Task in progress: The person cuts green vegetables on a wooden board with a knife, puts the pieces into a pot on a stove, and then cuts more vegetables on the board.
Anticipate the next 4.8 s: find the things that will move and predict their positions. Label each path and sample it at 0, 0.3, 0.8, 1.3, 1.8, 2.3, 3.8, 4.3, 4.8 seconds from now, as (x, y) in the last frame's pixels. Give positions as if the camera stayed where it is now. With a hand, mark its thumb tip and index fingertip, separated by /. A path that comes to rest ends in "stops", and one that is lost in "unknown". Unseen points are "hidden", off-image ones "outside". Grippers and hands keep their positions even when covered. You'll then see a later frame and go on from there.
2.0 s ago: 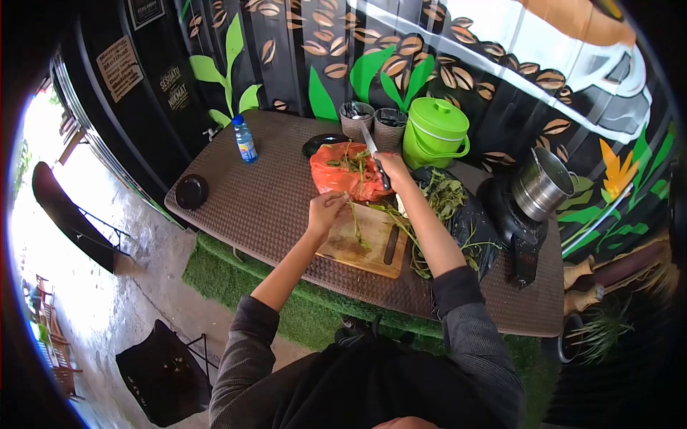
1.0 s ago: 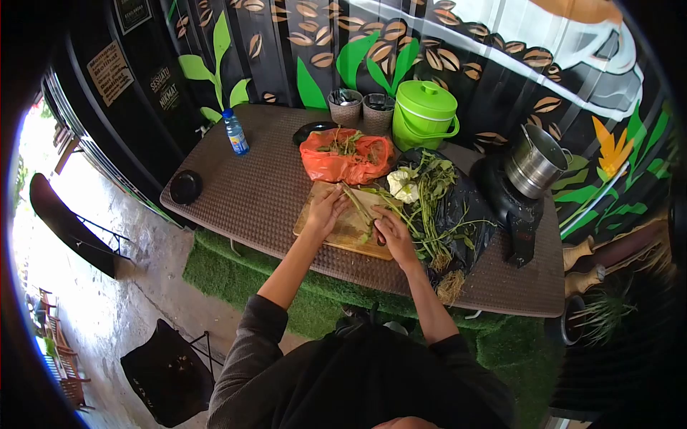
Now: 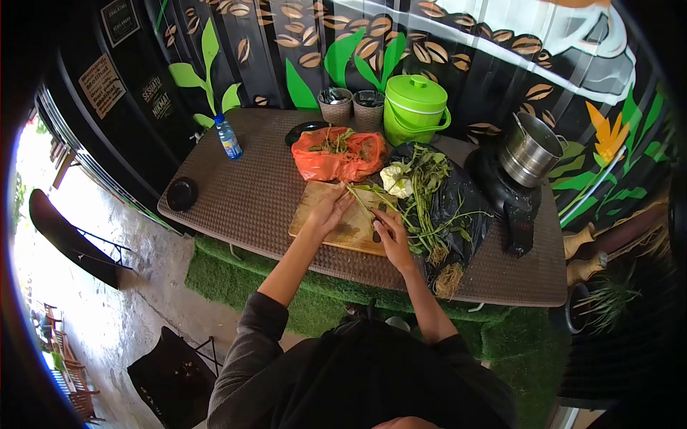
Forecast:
kitchen knife with black handle: (368, 211) (371, 206) (352, 156) (343, 130) (359, 188) (364, 200) (346, 141) (353, 179) (352, 211)
green vegetable stem: (360, 198) (358, 187) (335, 176) (320, 177) (326, 176) (338, 196) (321, 202) (322, 194) (335, 216)
left hand: (340, 181)/(346, 180) (336, 176)/(341, 175) (322, 164)/(323, 163) (301, 166)/(305, 166) (303, 174)/(310, 171) (319, 191)/(324, 190) (314, 197)/(316, 194) (305, 190)/(309, 189) (340, 211)/(339, 206)
right hand: (376, 220)/(373, 209) (374, 209)/(373, 199) (357, 162)/(354, 157) (350, 129)/(354, 128) (365, 193)/(357, 195) (367, 207)/(362, 199) (346, 133)/(348, 143) (364, 186)/(355, 182) (364, 218)/(356, 210)

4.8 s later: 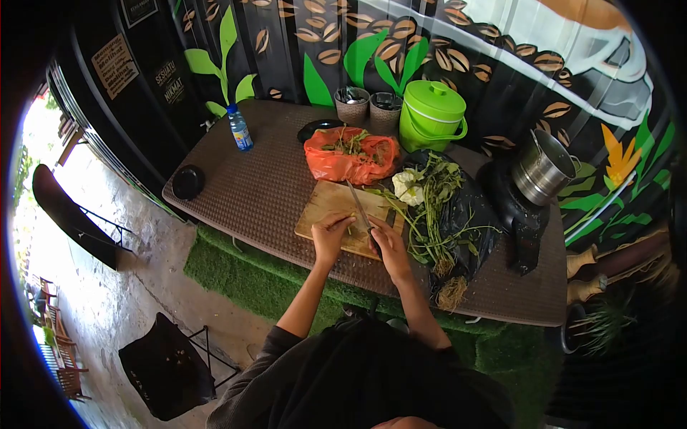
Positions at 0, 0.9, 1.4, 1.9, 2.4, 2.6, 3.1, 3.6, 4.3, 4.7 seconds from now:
kitchen knife with black handle: (364, 217) (361, 229) (362, 228) (363, 229) (368, 217) (368, 228) stops
green vegetable stem: (346, 220) (343, 232) (343, 232) (345, 232) (360, 222) (364, 226) (360, 224) (360, 230) stops
left hand: (351, 216)/(350, 211) (348, 231)/(350, 222) (348, 229)/(350, 221) (348, 230)/(349, 222) (350, 223)/(346, 214) (349, 219)/(357, 219) (356, 226)/(362, 226) (353, 222)/(358, 220) (355, 222)/(361, 220) (350, 218)/(355, 216)
right hand: (375, 225)/(367, 216) (370, 235)/(360, 227) (371, 234)/(361, 228) (371, 235)/(361, 229) (378, 230)/(372, 220) (379, 238)/(370, 225) (377, 245)/(369, 228) (375, 244)/(368, 231) stops

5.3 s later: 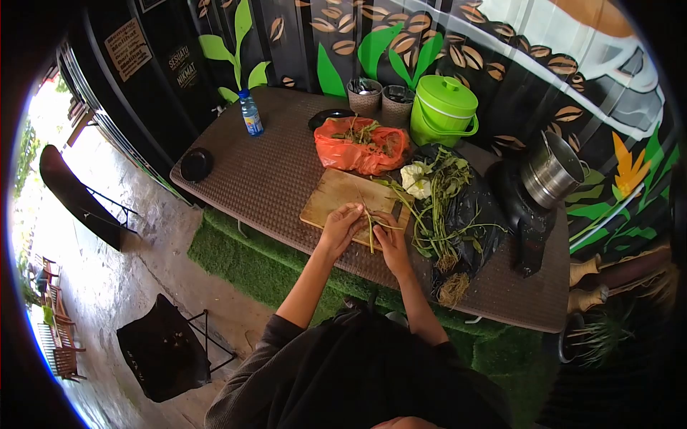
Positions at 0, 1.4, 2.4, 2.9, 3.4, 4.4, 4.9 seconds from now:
kitchen knife with black handle: (371, 219) (374, 207) (399, 159) (396, 155) (398, 161) (394, 231) (382, 243)
green vegetable stem: (369, 225) (346, 221) (346, 221) hidden hidden (353, 218) (339, 212)
left hand: (358, 204)/(362, 205) (353, 198)/(350, 189) (363, 165)/(367, 163) (379, 160)/(387, 156) (377, 169)/(385, 158) (363, 212)/(362, 210) (333, 196)/(331, 195)
right hand: (376, 223)/(371, 213) (381, 203)/(374, 209) (390, 163)/(397, 168) (388, 155)/(383, 156) (387, 159)/(381, 157) (393, 241)/(395, 241) (381, 252)/(382, 249)

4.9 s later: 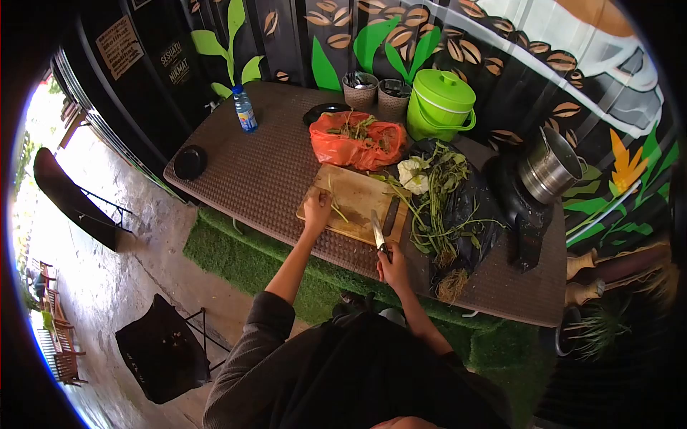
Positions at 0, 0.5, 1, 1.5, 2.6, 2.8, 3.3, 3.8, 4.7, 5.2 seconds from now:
kitchen knife with black handle: (380, 240) (378, 241) (375, 237) (372, 235) (367, 231) (367, 227) (364, 230) (362, 232) (361, 227) (357, 229)
left hand: (330, 193)/(328, 192) (354, 215)/(351, 217) (360, 227)/(361, 223) (361, 225)/(362, 222) (357, 225)/(360, 220) (356, 225)/(357, 212) (355, 223)/(355, 215) (353, 223)/(352, 216) (350, 220)/(350, 212) (349, 222)/(349, 218)
right hand: (379, 249)/(380, 246) (375, 250)/(378, 249) (373, 245)/(380, 236) (368, 243)/(378, 240) (364, 239)/(371, 237) (363, 233)/(370, 230) (361, 237)/(369, 233) (358, 237)/(365, 239) (357, 235)/(364, 232) (354, 238)/(361, 238)

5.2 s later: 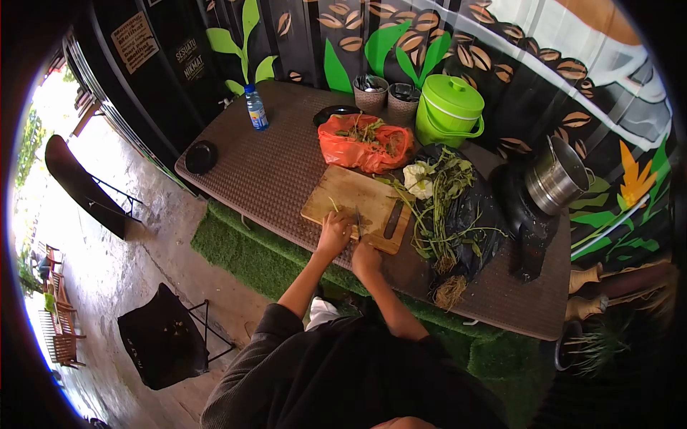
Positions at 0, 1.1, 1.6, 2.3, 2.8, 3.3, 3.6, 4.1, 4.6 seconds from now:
left hand: (351, 223)/(351, 219) (349, 219)/(347, 214) (344, 219)/(343, 211) (343, 219)/(341, 214) (343, 216)/(342, 208) (340, 219)/(341, 210) (336, 218)/(336, 211) stops
right hand: (355, 239)/(362, 239) (352, 238)/(361, 236) (354, 236)/(361, 231) (352, 237)/(360, 230) (350, 233)/(357, 233) (347, 233)/(354, 231) (347, 232)/(354, 234) (344, 237)/(351, 235) (343, 231)/(351, 230)

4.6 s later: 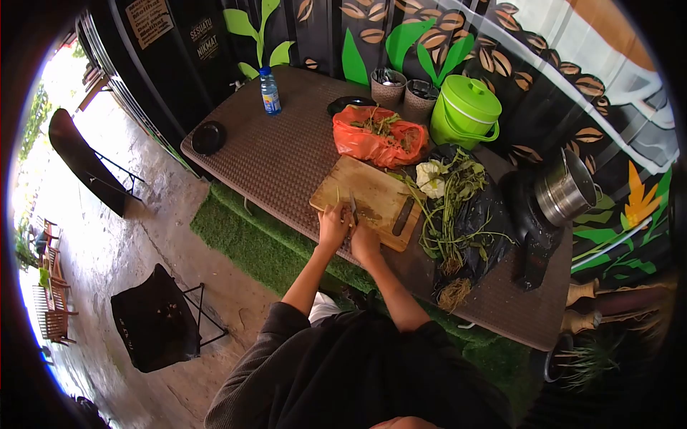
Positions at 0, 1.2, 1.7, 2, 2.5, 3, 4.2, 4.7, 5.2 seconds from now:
green vegetable stem: (340, 204) (329, 207) (347, 212) stops
left hand: (349, 211)/(347, 207) (333, 207)/(340, 204) (355, 215)/(355, 212) (355, 216)/(355, 211) (355, 215)/(356, 210) (353, 214)/(352, 209) (345, 213)/(344, 205) stops
right hand: (352, 224)/(360, 224) (364, 231)/(372, 227) (367, 231)/(378, 216) (366, 230)/(373, 223) (361, 230)/(369, 228) (359, 231)/(367, 228) (355, 231)/(362, 230) (351, 225)/(359, 224) (360, 228)/(366, 229)

